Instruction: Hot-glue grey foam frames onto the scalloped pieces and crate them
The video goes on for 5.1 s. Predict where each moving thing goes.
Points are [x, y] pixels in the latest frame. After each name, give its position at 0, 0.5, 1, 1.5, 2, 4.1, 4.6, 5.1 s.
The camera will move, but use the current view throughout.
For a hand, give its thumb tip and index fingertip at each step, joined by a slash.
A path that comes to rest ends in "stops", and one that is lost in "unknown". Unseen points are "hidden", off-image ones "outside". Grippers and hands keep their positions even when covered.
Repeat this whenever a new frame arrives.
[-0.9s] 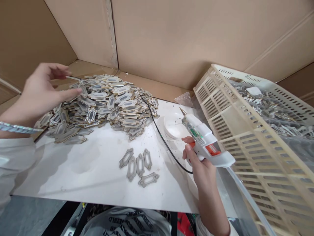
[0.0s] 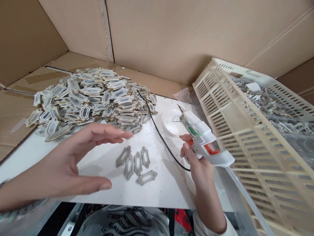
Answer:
white hot glue gun: [201, 134] [201, 134] [202, 135] [201, 136] [200, 136] [197, 145] hidden hidden
grey scalloped frame: [123, 156] [123, 156] [123, 156] [123, 156] [122, 153] [162, 164] [173, 169] [178, 181]
left hand: [114, 173]/[122, 135] [113, 174]/[118, 183] [112, 184]/[84, 207] [126, 157]/[118, 148] [121, 152]/[120, 152] [158, 167]/[161, 160] [170, 174]/[168, 165] [171, 172]/[177, 170]
right hand: [183, 141]/[183, 141] [183, 142]/[183, 141] [182, 143]/[182, 141] [183, 144]/[182, 142] [183, 147]/[180, 151] [173, 167]/[166, 153] unknown

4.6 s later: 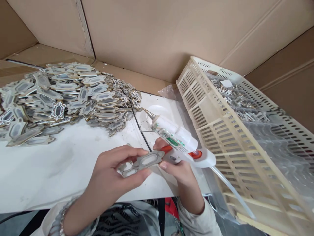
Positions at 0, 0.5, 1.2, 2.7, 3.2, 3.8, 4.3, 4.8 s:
white hot glue gun: hidden hidden [157, 163] [159, 148] [163, 145] [163, 145] [162, 144] [152, 157]
grey scalloped frame: [149, 160] [151, 171] [93, 146] [84, 148] hidden hidden hidden hidden
grey scalloped frame: [111, 165] [111, 165] [111, 165] [111, 165] [111, 165] [111, 165] [106, 168] [93, 144]
left hand: [147, 166]/[146, 158] [145, 164]/[154, 162] [109, 145]/[95, 139] [100, 143]/[91, 141] unknown

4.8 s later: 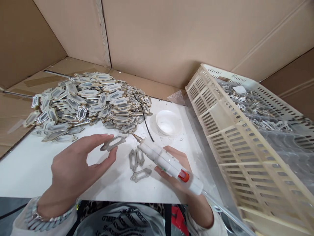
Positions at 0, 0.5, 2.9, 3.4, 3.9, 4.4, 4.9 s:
white hot glue gun: [163, 159] [156, 161] [186, 151] [170, 167] [165, 168] stops
grey scalloped frame: [113, 142] [116, 142] [138, 161] [113, 146] stops
left hand: [110, 143]/[110, 135] [117, 143]/[115, 136] [137, 166]/[142, 153] [126, 143]/[118, 132] [125, 145]/[119, 134] [127, 146]/[121, 134] [126, 146]/[118, 134]
right hand: [155, 166]/[157, 169] [153, 166]/[151, 169] [170, 174]/[162, 163] [154, 183]/[161, 180] [150, 183]/[155, 178] [150, 177]/[157, 177] [150, 177]/[158, 177]

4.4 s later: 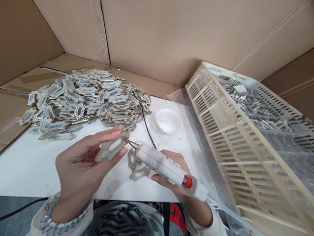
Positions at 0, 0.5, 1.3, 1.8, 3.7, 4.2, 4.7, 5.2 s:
white hot glue gun: [163, 167] [164, 166] [166, 159] [180, 147] [182, 151] [183, 150] [182, 150] [174, 156]
grey scalloped frame: [112, 147] [111, 146] [108, 150] [131, 157] hidden hidden hidden hidden
grey scalloped frame: [132, 160] [132, 160] [132, 160] [132, 160] [132, 160] [132, 160] [124, 163] [122, 143]
left hand: [126, 145]/[119, 133] [124, 145]/[116, 133] [120, 150]/[112, 141] [133, 160]/[135, 159] [72, 141]/[61, 127] [128, 167]/[135, 150] [119, 167]/[125, 155] [119, 145]/[115, 142]
right hand: [149, 177]/[156, 177] [149, 176]/[157, 176] [151, 169]/[160, 171] [159, 160]/[162, 161] [160, 162]/[158, 157] [158, 162]/[157, 156] [160, 160]/[161, 161] [156, 163]/[163, 169]

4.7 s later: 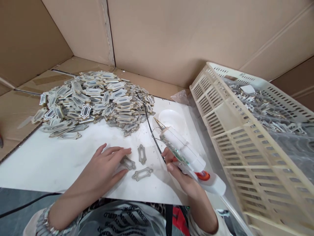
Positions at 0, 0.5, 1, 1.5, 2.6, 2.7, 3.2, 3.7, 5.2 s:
white hot glue gun: [185, 151] [177, 156] [166, 161] [164, 160] [182, 149] [185, 147] [187, 153] [178, 163] [165, 171]
grey scalloped frame: [127, 162] [125, 142] [125, 135] [125, 136] [156, 162] [159, 165] [161, 174] [118, 143] [117, 151]
left hand: [122, 166]/[128, 155] [123, 144]/[119, 141] [125, 136]/[116, 132] [126, 137]/[119, 136] [152, 166]/[140, 157] [158, 168]/[141, 154] [155, 167]/[164, 168] [130, 144]/[119, 135] [128, 150]/[116, 140]
right hand: [163, 161]/[164, 161] [159, 163]/[166, 170] [156, 165]/[161, 172] [155, 163]/[158, 170] unknown

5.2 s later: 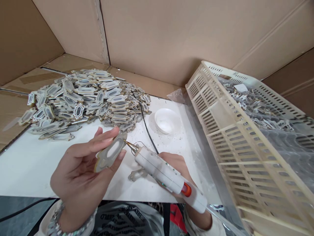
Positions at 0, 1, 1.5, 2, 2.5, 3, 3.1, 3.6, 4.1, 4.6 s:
white hot glue gun: [161, 170] [165, 161] [166, 158] [167, 157] [168, 157] [163, 162] [161, 162] stops
grey scalloped frame: [111, 153] [98, 154] [61, 150] [33, 148] stops
grey scalloped frame: [138, 174] [138, 174] [138, 174] [138, 174] [127, 172] [117, 137] stops
left hand: [123, 151]/[110, 141] [110, 153]/[96, 147] unknown
right hand: [154, 177]/[147, 178] [155, 165]/[157, 173] [156, 164]/[156, 169] [158, 164]/[162, 172] [159, 165]/[164, 173] [155, 167]/[162, 175] [154, 166]/[160, 174] [153, 166]/[155, 174] [153, 165]/[156, 174] [153, 165]/[158, 175]

